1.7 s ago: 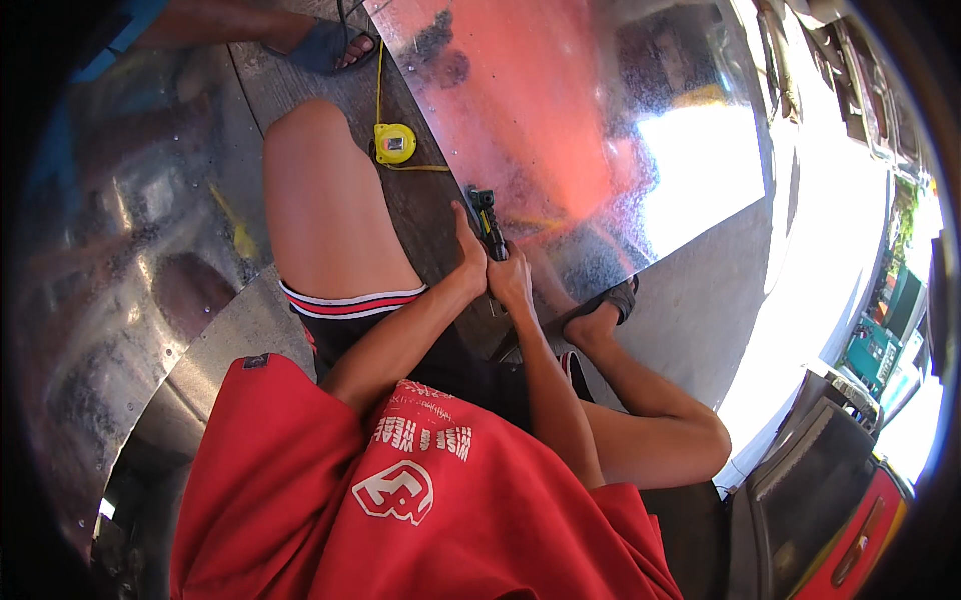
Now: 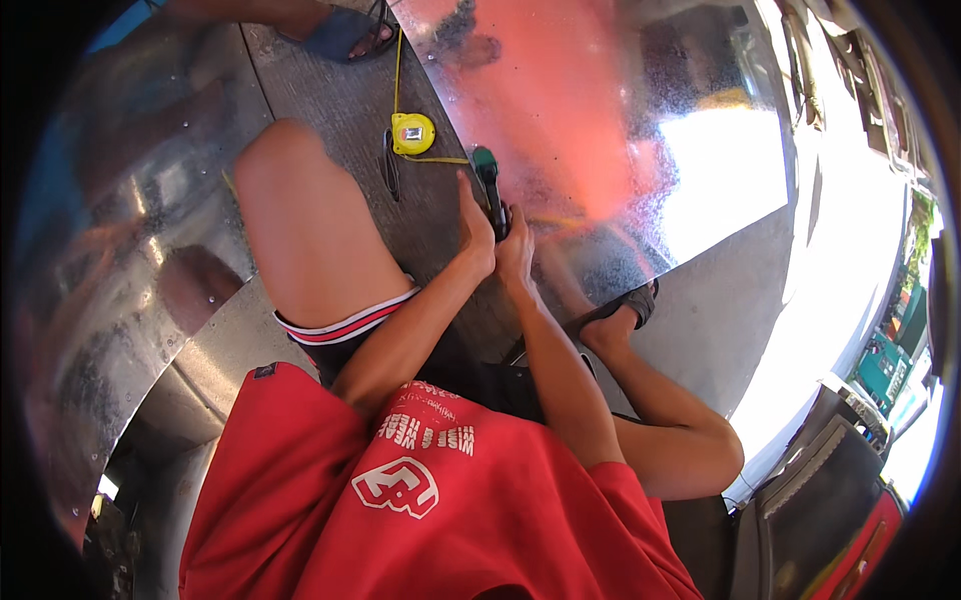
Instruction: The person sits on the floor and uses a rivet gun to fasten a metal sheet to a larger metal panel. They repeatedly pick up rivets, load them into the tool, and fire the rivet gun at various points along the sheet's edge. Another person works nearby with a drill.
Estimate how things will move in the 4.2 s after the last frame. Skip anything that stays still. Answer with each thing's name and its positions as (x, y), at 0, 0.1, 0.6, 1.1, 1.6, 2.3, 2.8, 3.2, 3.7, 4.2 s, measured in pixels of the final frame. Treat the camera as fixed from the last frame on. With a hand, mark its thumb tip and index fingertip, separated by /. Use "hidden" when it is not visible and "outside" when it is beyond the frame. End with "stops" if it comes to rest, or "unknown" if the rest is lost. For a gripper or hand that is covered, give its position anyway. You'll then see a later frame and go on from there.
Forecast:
green and black rivet gun: (490, 187) (480, 173) (575, 224) (597, 196) (672, 113) (488, 156) (502, 137) (504, 167) (532, 197) (532, 203)
clear plastic bag of rivets: hidden hidden hidden outside outside outside outside (647, 142) (653, 190) (649, 186)
left hand: (454, 173)/(497, 201) (445, 165)/(493, 188) (587, 242)/(558, 254) (604, 252)/(596, 194) (672, 156)/(652, 123) (487, 167)/(501, 176) (494, 150)/(513, 157) (491, 164)/(507, 178) (523, 190)/(535, 202) (524, 193)/(534, 209)
right hand: (487, 226)/(506, 220) (484, 210)/(500, 204) (565, 268)/(554, 266) (537, 273)/(569, 220) (588, 206)/(619, 126) outside (568, 14)/(577, 4) (641, 178)/(647, 173) (641, 194)/(645, 190) (623, 172)/(627, 162)

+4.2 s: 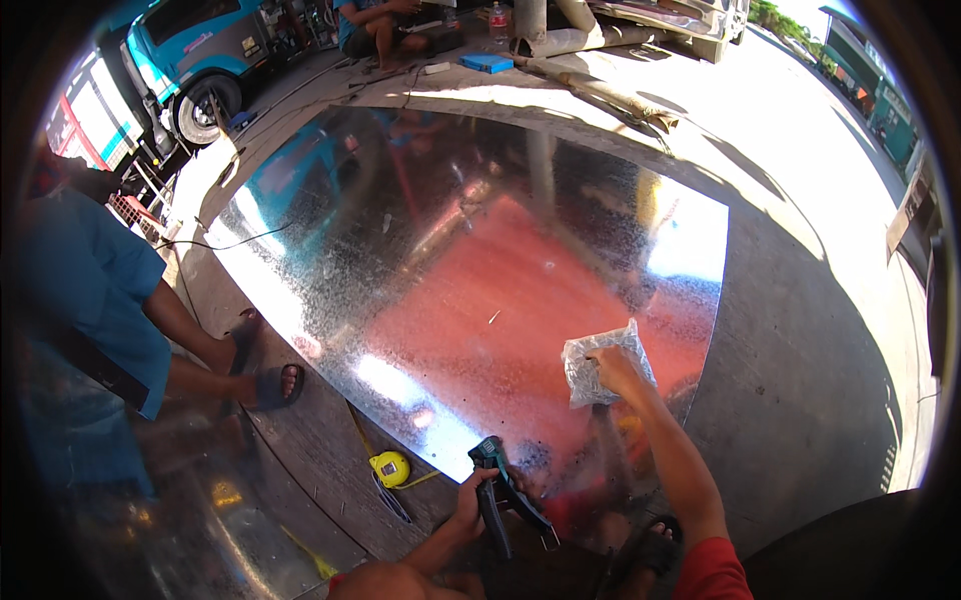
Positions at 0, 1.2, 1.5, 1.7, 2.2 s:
green and black rivet gun: (497, 474) (476, 394) (478, 390) (477, 389) (478, 354)
clear plastic bag of rivets: (605, 363) (607, 366) (606, 365) (606, 364) (624, 343)
left hand: (493, 469)/(516, 475) (490, 417)/(458, 387) (491, 415)/(462, 376) (490, 419)/(461, 378) (313, 371)/(307, 344)
right hand: (591, 371)/(588, 358) (581, 376)/(587, 369) (583, 377)/(588, 370) (582, 379)/(587, 370) (664, 366)/(667, 357)

